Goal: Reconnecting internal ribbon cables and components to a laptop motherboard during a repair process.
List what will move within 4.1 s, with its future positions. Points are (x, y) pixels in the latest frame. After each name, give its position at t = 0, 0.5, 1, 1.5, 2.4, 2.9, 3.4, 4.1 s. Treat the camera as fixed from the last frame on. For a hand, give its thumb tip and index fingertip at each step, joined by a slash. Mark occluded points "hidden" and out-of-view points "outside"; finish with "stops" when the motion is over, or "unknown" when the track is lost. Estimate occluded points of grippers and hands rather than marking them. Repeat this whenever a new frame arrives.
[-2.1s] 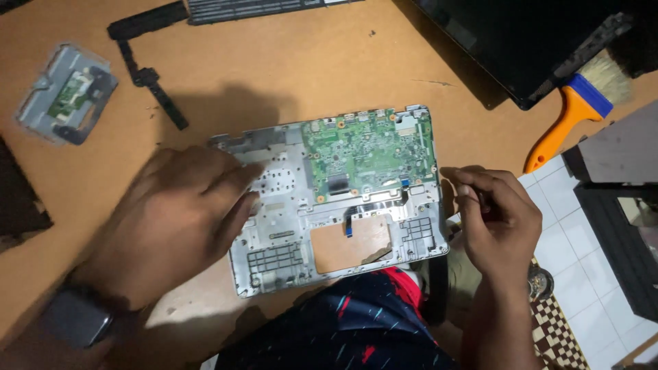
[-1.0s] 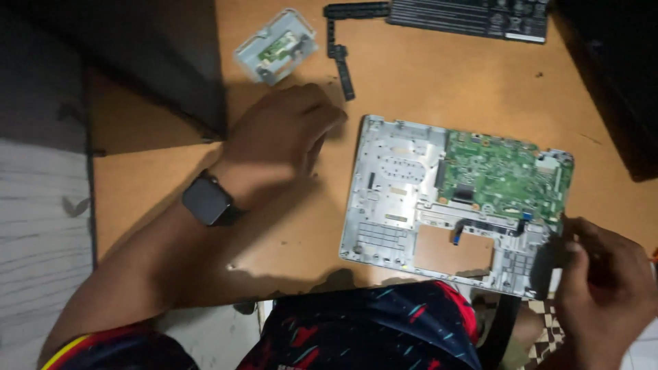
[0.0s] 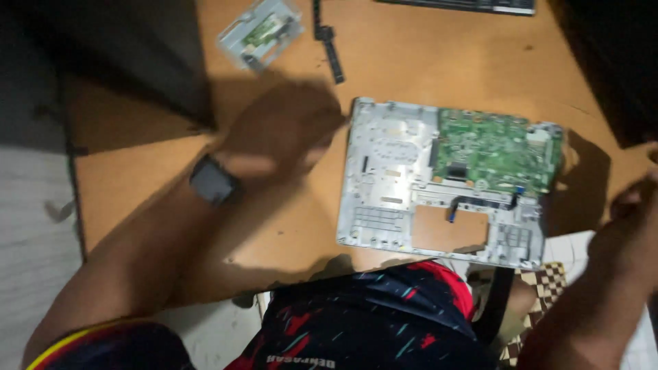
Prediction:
silver touchpad module with small green circuit board: (261, 34) (261, 34) (261, 34) (261, 34) (262, 14) outside (525, 163) (510, 182)
left hand: (331, 134)/(344, 124) (372, 206)/(381, 186) (373, 188)/(370, 192) (282, 67)/(265, 30) (256, 46)/(243, 3) (296, 32)/outside (469, 147)/(555, 121) (422, 162)/(501, 135)
right hand: (638, 190)/(634, 195) (635, 161)/(638, 144) (615, 167)/(612, 152) (605, 163)/(596, 149) (597, 158)/(585, 148) (601, 158)/(592, 147) (539, 210)/(531, 184) (547, 208)/(541, 219)

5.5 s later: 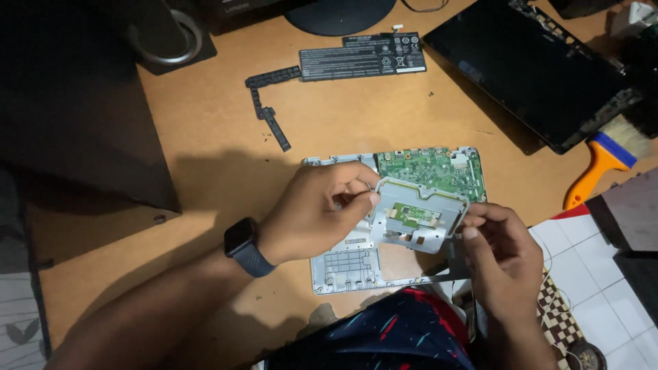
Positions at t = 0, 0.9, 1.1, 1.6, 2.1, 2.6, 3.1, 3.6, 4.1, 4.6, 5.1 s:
silver touchpad module with small green circuit board: (415, 216) (418, 220) (418, 218) (418, 220) (420, 217) (429, 212) (427, 218) (426, 216) (423, 218) (406, 220) (389, 220)
left hand: (375, 196)/(376, 198) (373, 197)/(377, 196) (374, 198)/(378, 198) (376, 205)/(380, 200) (379, 207)/(377, 208) (388, 232)/(394, 173) (385, 241)/(400, 174) (384, 222)/(394, 169) (383, 218)/(391, 174) (377, 207)/(381, 154) (370, 222)/(377, 157)
right hand: (469, 227)/(468, 209) (448, 252)/(471, 190) (444, 254)/(471, 190) (449, 249)/(465, 186) (450, 243)/(463, 189) (459, 235)/(470, 184) (455, 243)/(468, 186) (463, 247)/(471, 183) (470, 240)/(466, 187) (437, 249)/(445, 239) (399, 253)/(420, 240)

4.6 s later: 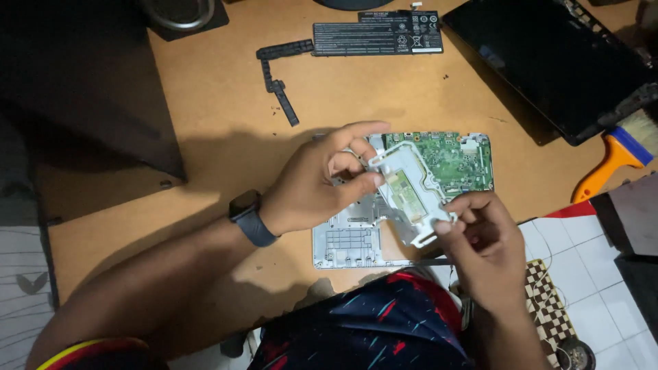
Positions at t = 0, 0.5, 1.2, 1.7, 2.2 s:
silver touchpad module with small green circuit board: (409, 194) (392, 194) (394, 231) (414, 229) (416, 232)
left hand: (380, 180)/(387, 126) (372, 194)/(383, 129) (380, 219)/(415, 198) (391, 230)/(399, 204) (394, 215)/(403, 212)
right hand: (437, 226)/(446, 216) (400, 229)/(421, 217) (444, 222)/(443, 205) (454, 240)/(457, 228) (449, 233)/(454, 218)

